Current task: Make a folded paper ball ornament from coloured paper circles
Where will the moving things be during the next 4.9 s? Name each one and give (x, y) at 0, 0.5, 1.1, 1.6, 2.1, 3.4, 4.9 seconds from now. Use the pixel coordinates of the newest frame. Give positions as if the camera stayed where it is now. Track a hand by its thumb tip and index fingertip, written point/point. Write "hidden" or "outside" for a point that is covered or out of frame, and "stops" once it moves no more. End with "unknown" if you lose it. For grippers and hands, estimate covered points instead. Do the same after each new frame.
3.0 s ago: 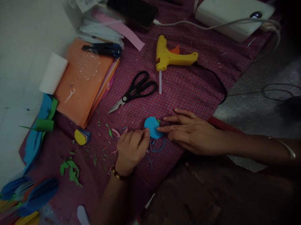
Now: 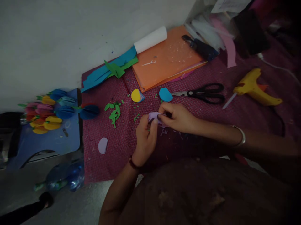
yellow hot glue gun: (253, 88) (253, 88) (253, 88) (254, 83) hidden (193, 90) (180, 85)
blue folded paper circle stack: (166, 94) (166, 94) (169, 93) (171, 97) (169, 97) (168, 99) (168, 100)
bunch of lilac paper circles: (154, 117) (157, 108) hidden hidden hidden hidden hidden
left hand: (154, 120)/(156, 119) (158, 105)/(154, 100) (166, 97)/(166, 90) (165, 100)/(165, 93) (166, 111)/(175, 100) (164, 115)/(171, 107) (166, 114)/(169, 107)
right hand: (160, 116)/(163, 118) (160, 117)/(159, 116) (186, 95)/(185, 91) (247, 93)/(254, 75) unknown

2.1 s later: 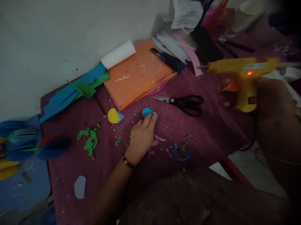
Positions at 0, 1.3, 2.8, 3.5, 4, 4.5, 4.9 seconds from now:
yellow hot glue gun: hidden (171, 108) (157, 108) (171, 110) (155, 106) (207, 93) (213, 104)
bunch of lilac paper circles: hidden hidden hidden hidden hidden (135, 128) (137, 137)
left hand: (149, 128)/(155, 115) (148, 132)/(154, 122) (150, 131)/(151, 123) (150, 130)/(151, 124) (150, 131)/(152, 123) (143, 124)/(144, 117) (118, 124)/(140, 118)

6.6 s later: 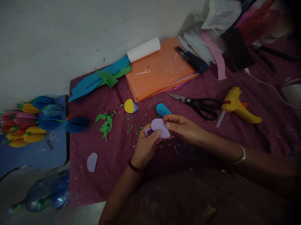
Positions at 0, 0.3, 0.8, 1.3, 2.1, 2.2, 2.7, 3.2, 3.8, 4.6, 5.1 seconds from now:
bunch of lilac paper circles: (149, 132) (150, 133) (155, 132) (157, 134) (152, 133) (152, 135) hidden hidden hidden hidden hidden
lilac folded paper circle: (160, 128) (162, 130) hidden hidden (159, 153) (159, 143) (162, 126) (148, 106) (158, 111) (170, 121) (172, 125)
left hand: (163, 131)/(160, 127) (164, 133)/(160, 129) (162, 130)/(156, 118) (148, 122)/(159, 122) (141, 120)/(158, 124) (149, 122)/(155, 125) (158, 138)/(165, 132) (140, 116)/(146, 110) (150, 117)/(155, 114) (162, 129)/(169, 125) (163, 134)/(170, 130)
right hand: (164, 125)/(163, 128) (165, 127)/(165, 128) (166, 131)/(166, 133) (163, 135)/(164, 136) (166, 154)/(163, 156) (164, 144)/(164, 145) (163, 126)/(163, 126) (183, 105)/(179, 105) (177, 111)/(173, 113) (171, 124)/(172, 127) (174, 127)/(177, 130)

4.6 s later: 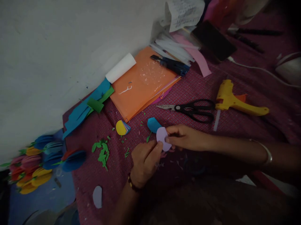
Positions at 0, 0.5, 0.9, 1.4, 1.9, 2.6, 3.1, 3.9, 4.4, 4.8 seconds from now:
lilac folded paper circle: (163, 138) (167, 142) (160, 137) (152, 127) (154, 125) stops
left hand: (158, 149)/(162, 144) (160, 154)/(165, 149) (153, 145)/(156, 142) (145, 133)/(149, 131) (147, 134)/(151, 130) (148, 133)/(152, 129) stops
right hand: (164, 143)/(167, 144) (169, 144)/(174, 147) (168, 129)/(169, 131) (169, 129)/(165, 130) (168, 128)/(165, 131) (168, 129)/(164, 130) (168, 128)/(160, 127) stops

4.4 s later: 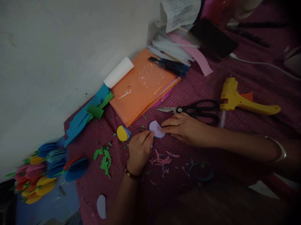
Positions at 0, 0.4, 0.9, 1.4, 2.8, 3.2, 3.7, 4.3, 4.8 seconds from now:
yellow hot glue gun: (241, 100) (241, 100) (241, 100) (241, 100) outside (176, 127) (185, 129) (168, 123) (204, 120)
left hand: (150, 138)/(154, 133) (152, 139)/(155, 134) (151, 139)/(155, 133) (151, 138)/(155, 133) (160, 147)/(161, 140) (165, 150)/(166, 142) (161, 147)/(162, 139) (161, 147)/(163, 141) (153, 147)/(156, 144)
right hand: (171, 133)/(160, 132) (171, 133)/(161, 130) (171, 134)/(161, 132) (168, 134)/(156, 132) outside/(281, 61) (178, 137)/(172, 132) (187, 141)/(176, 129) (167, 134)/(162, 129) (201, 136)/(187, 124)

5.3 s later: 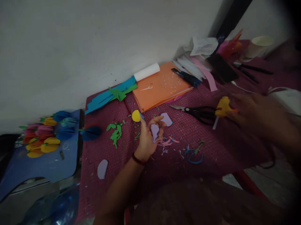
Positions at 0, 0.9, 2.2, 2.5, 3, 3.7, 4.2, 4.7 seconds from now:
yellow hot glue gun: (225, 108) (231, 111) stops
lilac folded paper circle: hidden (167, 131) (163, 117) (166, 119) stops
right hand: (219, 113)/(220, 105) (169, 131)/(169, 131) (180, 121)/(176, 123) stops

